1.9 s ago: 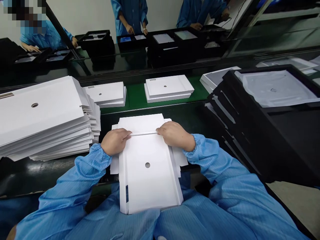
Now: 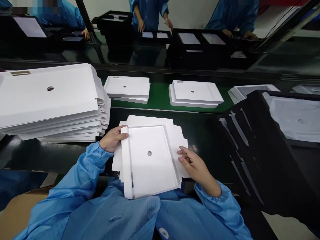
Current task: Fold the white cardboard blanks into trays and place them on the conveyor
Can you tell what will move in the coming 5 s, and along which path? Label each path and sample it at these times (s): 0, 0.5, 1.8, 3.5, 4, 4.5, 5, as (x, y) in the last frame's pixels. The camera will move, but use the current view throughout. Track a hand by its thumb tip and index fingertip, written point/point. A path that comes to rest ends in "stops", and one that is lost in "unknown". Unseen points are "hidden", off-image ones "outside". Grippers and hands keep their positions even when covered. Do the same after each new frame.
white folded cardboard tray with round hole: (150, 156) (145, 156) (138, 124) hidden (46, 91) (47, 91) (49, 94)
left hand: (130, 135)/(131, 126) (118, 141)/(122, 130) (107, 163)/(113, 140) unknown
right hand: (180, 157)/(178, 147) (189, 165)/(184, 157) (147, 191)/(142, 173) (177, 145)/(174, 144) (179, 143)/(176, 144) stops

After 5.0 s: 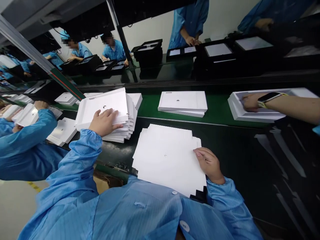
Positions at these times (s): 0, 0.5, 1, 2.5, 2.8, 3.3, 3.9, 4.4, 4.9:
white die-cut cardboard blank: (166, 156) (166, 156) (167, 153) (170, 159) (170, 162) (169, 158) (171, 159) (173, 154) (164, 154)
left hand: (123, 124)/(120, 112) (159, 140)/(160, 131) (157, 139)/(157, 129) (171, 152)/(171, 142) (173, 153)/(172, 144) (171, 135)/(172, 133) (172, 132)/(175, 126) (161, 128)/(161, 123) (161, 128)/(161, 123)
right hand: (197, 153)/(194, 152) (191, 152)/(187, 150) (180, 144)/(183, 135) (177, 157)/(179, 145) (174, 156)/(177, 145) (178, 135)/(174, 129) (178, 132)/(177, 124) (199, 136)/(202, 130) (164, 128)/(162, 121)

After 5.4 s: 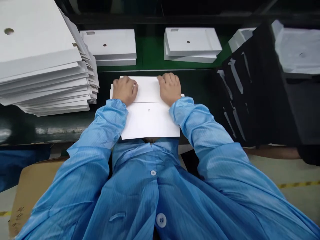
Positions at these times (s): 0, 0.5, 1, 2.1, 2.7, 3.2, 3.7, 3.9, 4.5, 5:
left hand: (138, 87)/(136, 85) (143, 103)/(143, 98) (142, 99)/(143, 100) (142, 95)/(144, 91) (142, 93)/(143, 90) (143, 94)/(144, 89) (142, 93)/(143, 88) (142, 94)/(143, 89) stops
right hand: (163, 83)/(159, 78) (150, 104)/(151, 98) (150, 100)/(153, 102) (156, 95)/(152, 93) (162, 94)/(159, 89) (161, 94)/(158, 91) (163, 94)/(161, 89) (163, 97)/(162, 90) (169, 96)/(167, 89) (170, 96)/(167, 92)

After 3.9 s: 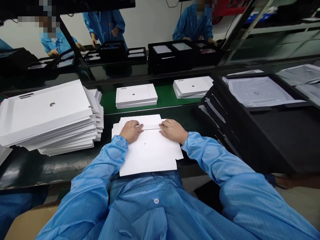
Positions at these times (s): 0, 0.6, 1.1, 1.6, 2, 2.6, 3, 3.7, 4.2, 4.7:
left hand: (142, 130)/(143, 126) (143, 131)/(144, 127) (143, 131)/(145, 127) (141, 134)/(142, 126) (139, 141)/(139, 129) (138, 144)/(139, 135) (142, 155)/(140, 136) (139, 140)/(139, 135) (141, 134)/(143, 132) (143, 134)/(145, 129)
right hand: (161, 131)/(159, 126) (166, 131)/(164, 124) (166, 131)/(164, 127) (165, 132)/(162, 125) (152, 140)/(152, 128) (146, 144)/(143, 134) (152, 150)/(146, 134) (155, 141)/(153, 133) (153, 133)/(152, 131) (153, 133)/(151, 130)

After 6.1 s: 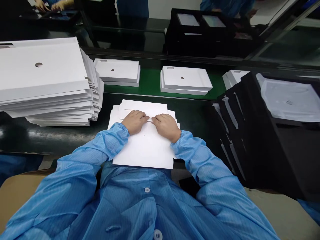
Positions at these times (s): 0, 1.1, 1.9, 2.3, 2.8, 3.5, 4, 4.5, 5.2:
white die-cut cardboard blank: (145, 138) (147, 139) (147, 141) (147, 141) (146, 142) (145, 145) (147, 144) (146, 144) (144, 148)
left hand: (143, 121)/(149, 118) (147, 120)/(149, 121) (147, 121)/(150, 120) (146, 121)/(149, 121) (147, 122)/(149, 121) (139, 125)/(142, 121) (137, 123)/(141, 121) (130, 122)/(132, 121) (128, 125)/(132, 120)
right hand: (154, 122)/(152, 120) (160, 122)/(159, 124) (165, 123)/(164, 124) (166, 124)/(166, 125) (154, 125)/(154, 122) (141, 126)/(142, 122) (140, 123)/(142, 124) (143, 125)/(144, 125) (132, 125)/(133, 119)

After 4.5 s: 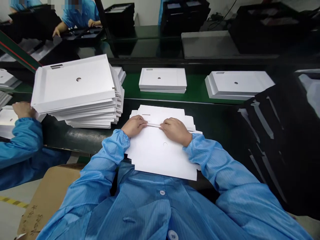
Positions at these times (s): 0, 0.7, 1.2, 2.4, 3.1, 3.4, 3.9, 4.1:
left hand: (148, 125)/(149, 123) (146, 127)/(149, 122) (144, 129)/(148, 123) (143, 126)/(147, 125) stops
right hand: (160, 127)/(161, 128) (149, 127)/(150, 121) (149, 129)/(149, 124) (150, 127)/(151, 128) (184, 126)/(183, 127) (184, 126)/(183, 127) (195, 127)/(193, 130) (195, 127)/(194, 130)

